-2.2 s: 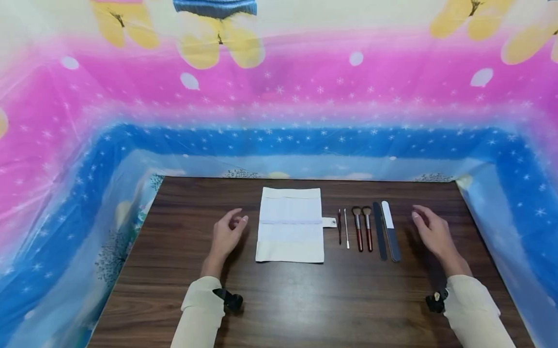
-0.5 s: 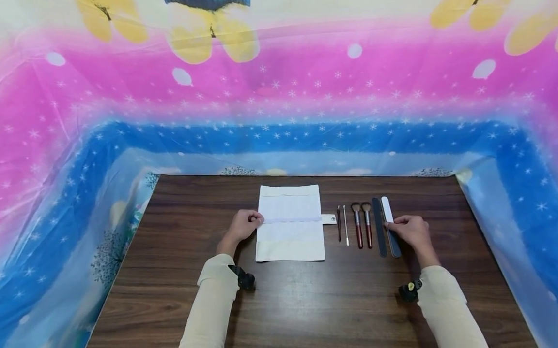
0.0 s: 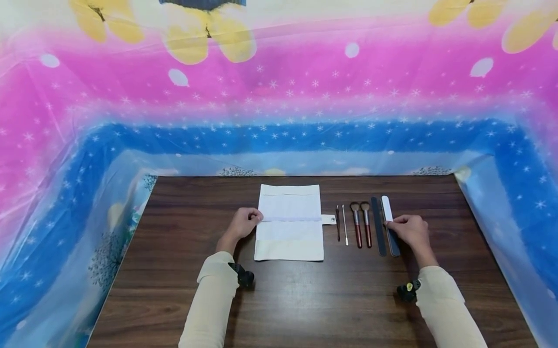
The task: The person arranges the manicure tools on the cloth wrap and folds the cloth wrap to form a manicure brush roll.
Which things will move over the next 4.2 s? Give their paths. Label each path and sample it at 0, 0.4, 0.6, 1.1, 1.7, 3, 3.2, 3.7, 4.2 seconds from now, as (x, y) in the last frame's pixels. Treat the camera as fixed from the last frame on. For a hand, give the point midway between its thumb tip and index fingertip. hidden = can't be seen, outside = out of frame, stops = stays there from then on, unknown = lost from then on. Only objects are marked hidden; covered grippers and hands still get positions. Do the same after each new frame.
white and grey nail buffer: (391, 225) (392, 223) (395, 221) (394, 215) (385, 209) (351, 195) (344, 194) (325, 193) (306, 189)
right hand: (380, 222) (382, 219) (384, 217) (384, 209) (374, 202) (342, 191) (336, 190) (320, 189) (301, 186)

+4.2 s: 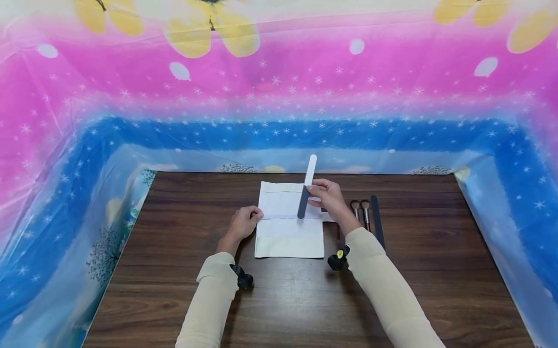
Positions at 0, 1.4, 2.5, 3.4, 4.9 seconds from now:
white and grey nail buffer: (307, 187) (284, 190) (272, 198) (266, 206) (267, 213)
right hand: (302, 184) (282, 191) (271, 199) (264, 204) (267, 200)

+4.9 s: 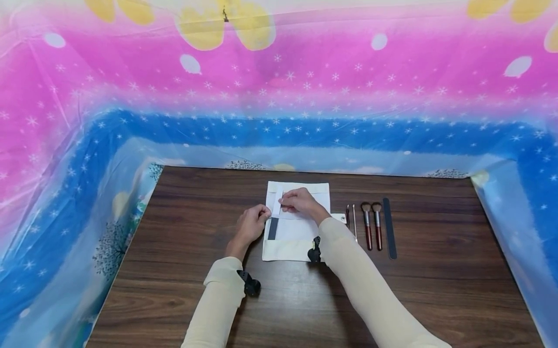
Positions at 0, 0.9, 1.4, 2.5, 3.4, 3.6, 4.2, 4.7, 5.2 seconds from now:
left hand: (265, 212) (266, 212) (266, 212) (280, 217) stops
right hand: (275, 199) (275, 205) (278, 197) (312, 191) (384, 206) (383, 213) stops

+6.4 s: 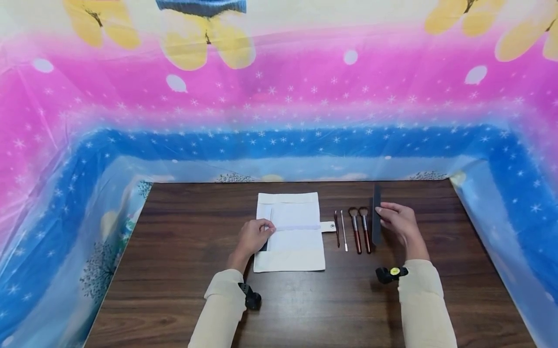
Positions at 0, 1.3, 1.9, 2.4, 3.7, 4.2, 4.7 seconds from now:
black nail file: (377, 215) (324, 194) (301, 196) (289, 195) (280, 218) stops
right hand: (368, 204) (317, 188) (296, 191) (286, 192) (278, 213) (278, 216) (277, 203)

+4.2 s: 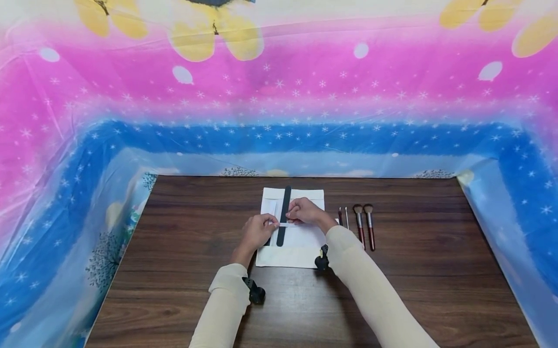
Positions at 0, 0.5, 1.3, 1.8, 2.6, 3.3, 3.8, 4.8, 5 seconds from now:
left hand: (273, 222) (273, 222) (272, 221) (273, 221) (273, 221) (288, 220) stops
right hand: (282, 212) (281, 199) (279, 208) (282, 218) (281, 212) (294, 193) (334, 197) (362, 218) (361, 220)

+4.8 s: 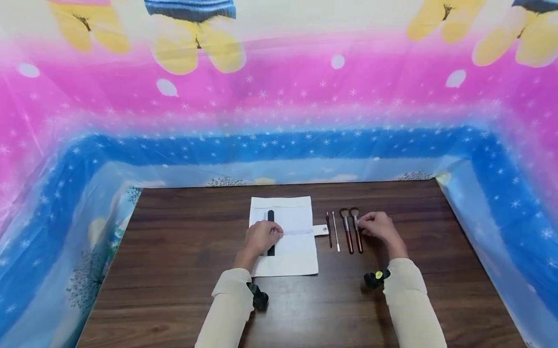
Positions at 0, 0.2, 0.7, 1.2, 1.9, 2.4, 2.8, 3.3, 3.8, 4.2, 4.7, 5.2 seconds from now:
red-handled fluffy brush: (357, 230) (358, 230) (359, 228) (360, 226) (341, 198) (299, 201) (291, 205) (289, 210) (288, 215) (286, 212) (284, 213) (285, 222)
right hand: (349, 221) (348, 223) (347, 224) (350, 220) (331, 194) (293, 199) (287, 204) (283, 209) (282, 215) (280, 205) (279, 202) (278, 211)

